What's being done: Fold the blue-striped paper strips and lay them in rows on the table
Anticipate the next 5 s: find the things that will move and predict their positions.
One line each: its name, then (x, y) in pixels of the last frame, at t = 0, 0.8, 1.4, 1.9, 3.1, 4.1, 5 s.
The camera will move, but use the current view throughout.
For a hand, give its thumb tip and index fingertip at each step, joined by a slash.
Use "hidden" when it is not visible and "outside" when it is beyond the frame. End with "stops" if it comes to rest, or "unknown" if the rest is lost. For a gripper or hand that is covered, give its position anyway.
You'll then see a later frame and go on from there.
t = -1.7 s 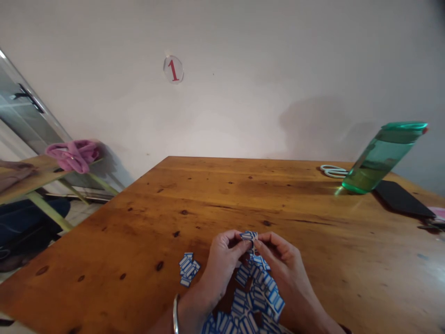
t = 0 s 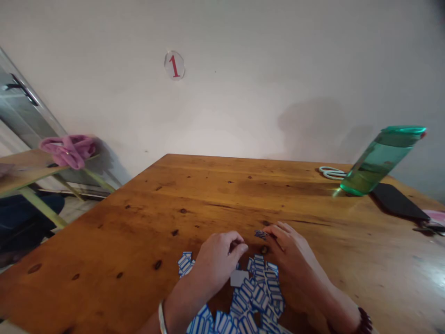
bunch of blue-striped paper strips: (261, 235) (253, 241) stops
left hand: (245, 245)/(249, 248) (250, 263)/(242, 232) (253, 272)/(243, 234) (254, 273)/(242, 234) (255, 273)/(244, 232) (249, 238)/(248, 240) (247, 266)/(241, 235)
right hand: (266, 234)/(261, 239) (262, 241)/(256, 245) (258, 240)/(254, 246) (258, 243)/(254, 246) (258, 242)/(255, 249) (249, 239)/(250, 248) (258, 240)/(254, 246)

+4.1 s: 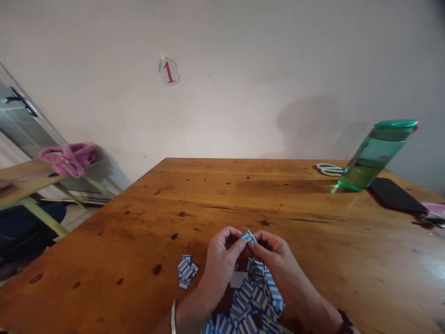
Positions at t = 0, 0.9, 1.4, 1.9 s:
left hand: (247, 239)/(245, 241) (246, 267)/(240, 236) (247, 267)/(241, 236) (243, 252)/(241, 230)
right hand: (246, 240)/(248, 248) (257, 240)/(253, 246) (255, 240)/(253, 247) (254, 238)/(251, 245)

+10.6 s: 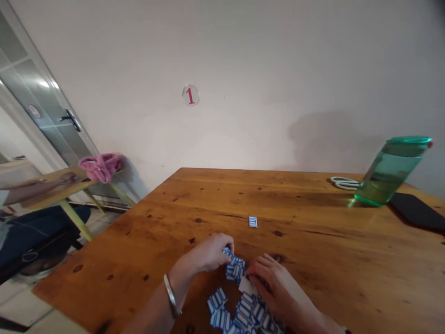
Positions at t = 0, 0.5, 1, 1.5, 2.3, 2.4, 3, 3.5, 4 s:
bunch of blue-striped paper strips: (228, 253) (253, 245) (261, 244) (251, 233) (263, 240) (264, 240) (267, 242) stops
left hand: (229, 258)/(234, 260) (262, 246)/(252, 248) (269, 253)/(263, 249) (256, 237)/(253, 242) (266, 250)/(270, 251) (266, 249)/(271, 251) (267, 249)/(271, 254) (272, 255)/(274, 262) (273, 257)/(276, 267)
right hand: (253, 273)/(247, 282) (264, 245)/(263, 261) (262, 242)/(265, 257) (266, 242)/(267, 252) (265, 244)/(270, 253) (264, 245)/(270, 253) (262, 248)/(265, 254) (264, 246)/(267, 255) (265, 245)/(269, 256)

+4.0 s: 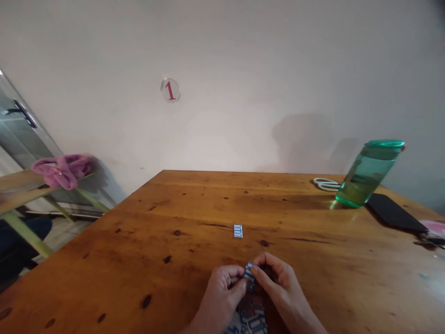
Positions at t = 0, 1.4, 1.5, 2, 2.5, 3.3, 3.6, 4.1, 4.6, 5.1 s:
bunch of blue-striped paper strips: (249, 272) (246, 273) (246, 273) (209, 239) (202, 235) (198, 233) (206, 237) (217, 247) stops
blue-striped paper strip: hidden hidden hidden hidden hidden (220, 266) (233, 293) (237, 279) (243, 265) (244, 261)
left hand: (258, 279)/(261, 289) (250, 276)/(244, 276) (251, 276)/(244, 274) (212, 240)/(208, 239) (202, 235)/(198, 235) (199, 234)/(195, 234) (207, 240)/(202, 240) (218, 247)/(213, 246) (221, 248)/(215, 248) (223, 249)/(215, 246)
right hand: (249, 264)/(254, 275) (248, 273)/(254, 287) (247, 273)/(252, 286) (238, 299)/(240, 315) (222, 283)/(223, 278) (222, 266)/(222, 270) (233, 283)/(234, 294) (238, 266)/(239, 280) (242, 257)/(246, 263) (243, 253)/(248, 260)

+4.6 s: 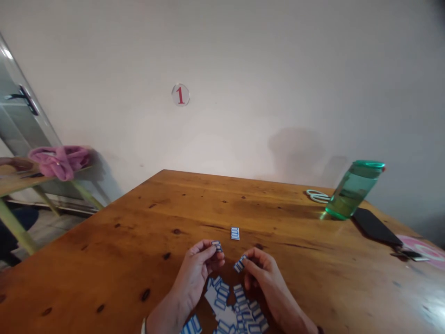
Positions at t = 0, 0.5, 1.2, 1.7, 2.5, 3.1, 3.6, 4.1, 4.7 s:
bunch of blue-striped paper strips: (218, 247) (220, 248) (220, 249) (222, 253) (234, 262) stops
left hand: (220, 247)/(214, 246) (222, 248)/(215, 245) (223, 249)/(220, 247) (223, 249)/(218, 250) (238, 261)/(238, 266) (241, 262)/(241, 266) (240, 262)/(241, 268) (240, 263)/(244, 268) (239, 259)/(244, 267)
right hand: (240, 256)/(243, 263) (241, 252)/(244, 260) (245, 251)/(246, 255) (246, 253)/(247, 254) (240, 258)/(245, 263) (239, 259)/(243, 263) (238, 259)/(243, 267) stops

